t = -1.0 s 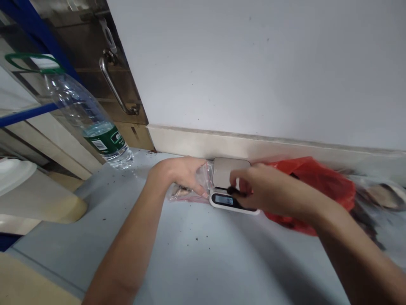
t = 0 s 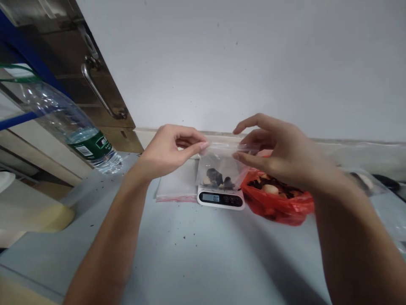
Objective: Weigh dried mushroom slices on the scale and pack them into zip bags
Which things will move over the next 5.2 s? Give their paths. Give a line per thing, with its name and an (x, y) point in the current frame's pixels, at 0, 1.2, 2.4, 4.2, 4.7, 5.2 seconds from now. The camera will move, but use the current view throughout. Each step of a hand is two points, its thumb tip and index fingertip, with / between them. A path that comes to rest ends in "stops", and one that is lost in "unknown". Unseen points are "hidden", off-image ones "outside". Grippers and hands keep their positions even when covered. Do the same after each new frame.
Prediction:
clear zip bag: (219, 167) (219, 168) (326, 151) (400, 197) stops
red plastic bag of mushrooms: (278, 195) (278, 195) (278, 195) (289, 185) stops
left hand: (211, 145)/(209, 152) (213, 145)/(204, 157) (365, 139)/(373, 142) (248, 193)/(256, 209) unknown
right hand: (233, 154)/(233, 141) (235, 151)/(241, 160) (382, 152)/(344, 149) (268, 191)/(255, 189) (278, 185)/(262, 188) (293, 172)/(281, 176)

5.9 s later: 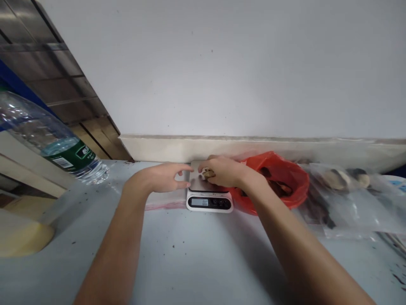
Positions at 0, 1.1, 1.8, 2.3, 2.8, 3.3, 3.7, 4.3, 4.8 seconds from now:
brown dried mushroom slice: hidden hidden (195, 175) (195, 175) (195, 175) (196, 170) (196, 166) (197, 161) hidden
dark dried mushroom slice: hidden hidden (196, 186) (196, 186) (195, 205) (208, 177) hidden hidden hidden
left hand: (189, 183)/(192, 171) (201, 181)/(203, 169) (189, 184)/(189, 174) (190, 190)/(191, 176) (191, 211)/(189, 202) (204, 182)/(209, 185) (201, 167)/(203, 166) (192, 161)/(190, 154) (174, 200)/(176, 187)

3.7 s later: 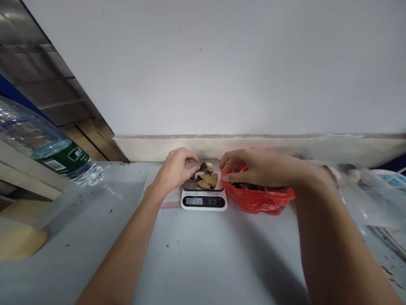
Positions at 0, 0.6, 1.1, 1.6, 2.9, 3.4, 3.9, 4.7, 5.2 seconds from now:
clear zip bag: hidden hidden (157, 189) (165, 179) (181, 181) (182, 178) (177, 175) (180, 174) (183, 165)
handful of dried mushroom slices: (207, 178) (207, 178) (207, 178) (207, 178) (209, 170) (190, 169) (181, 177) (167, 191) (175, 180)
left hand: (195, 166)/(197, 165) (185, 161)/(183, 154) (168, 199)/(170, 187) (166, 176)/(167, 168) (182, 206)/(188, 167) (192, 201)/(187, 164) (190, 192)/(188, 157) (193, 190)/(190, 153) (188, 161)/(195, 151)
right hand: (229, 177)/(223, 179) (220, 172)/(214, 166) (264, 156)/(261, 159) (202, 165)/(191, 162) (210, 181)/(202, 174) (194, 175)/(190, 161) (202, 169)/(197, 162) (196, 163)/(187, 163) (188, 158)/(200, 163)

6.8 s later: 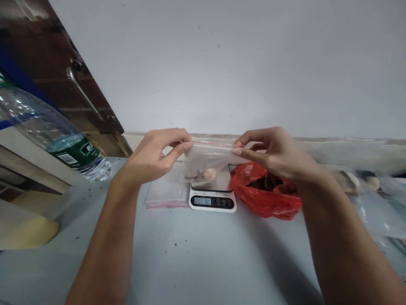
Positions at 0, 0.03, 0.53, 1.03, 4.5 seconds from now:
clear zip bag: (209, 163) (210, 163) (217, 163) (389, 140) hidden
handful of dried mushroom slices: (203, 175) (203, 175) (204, 171) (356, 133) hidden
left hand: (191, 143)/(188, 156) (191, 143)/(188, 156) (211, 141)/(212, 150) (294, 185)/(293, 182) (201, 180)/(201, 168)
right hand: (224, 152)/(238, 158) (225, 152)/(238, 158) (227, 170)/(226, 165) (402, 159)/(360, 137) unknown

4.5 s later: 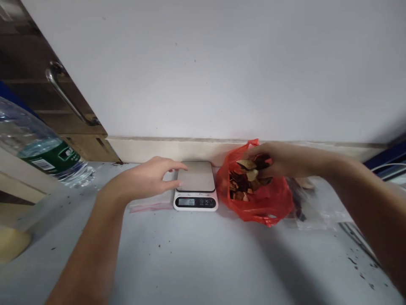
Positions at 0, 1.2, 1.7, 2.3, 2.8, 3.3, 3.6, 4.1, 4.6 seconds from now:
clear zip bag: (152, 195) (152, 195) (152, 194) (157, 182) (180, 168) (171, 172) (170, 175) stops
left hand: (183, 182)/(185, 170) (175, 187)/(178, 177) (161, 204)/(163, 194) (153, 180)/(160, 172) (183, 158)/(172, 144) (181, 187)/(178, 153) (179, 191)/(178, 157) (177, 197)/(178, 163) (175, 196)/(175, 164)

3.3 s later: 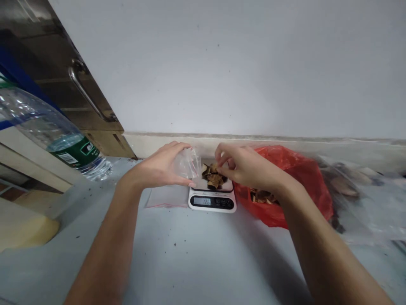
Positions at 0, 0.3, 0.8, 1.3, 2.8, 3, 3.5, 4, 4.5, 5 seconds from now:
clear zip bag: (187, 169) (185, 172) (186, 175) (183, 174) (183, 176) (182, 176) (180, 178) (182, 178) (187, 178) (189, 179)
handful of dried mushroom slices: (214, 176) (214, 176) (214, 176) (214, 176) (214, 176) (214, 176) (214, 176) (213, 173) (219, 173) (223, 174)
left hand: (198, 185)/(193, 149) (195, 190)/(192, 154) (193, 196)/(192, 160) (191, 194)/(190, 161) (188, 196)/(189, 162) (188, 197)/(189, 163) (184, 194)/(188, 163) (187, 196)/(189, 169) (191, 197)/(192, 170) (193, 198)/(195, 170)
right hand: (219, 168)/(217, 165) (225, 178)/(219, 181) (277, 172)/(265, 175) (230, 177)/(226, 183) (266, 166)/(258, 171) (249, 162)/(240, 163) (217, 173)/(214, 165) (218, 182)/(213, 174) (222, 178)/(215, 170) (223, 180)/(223, 176)

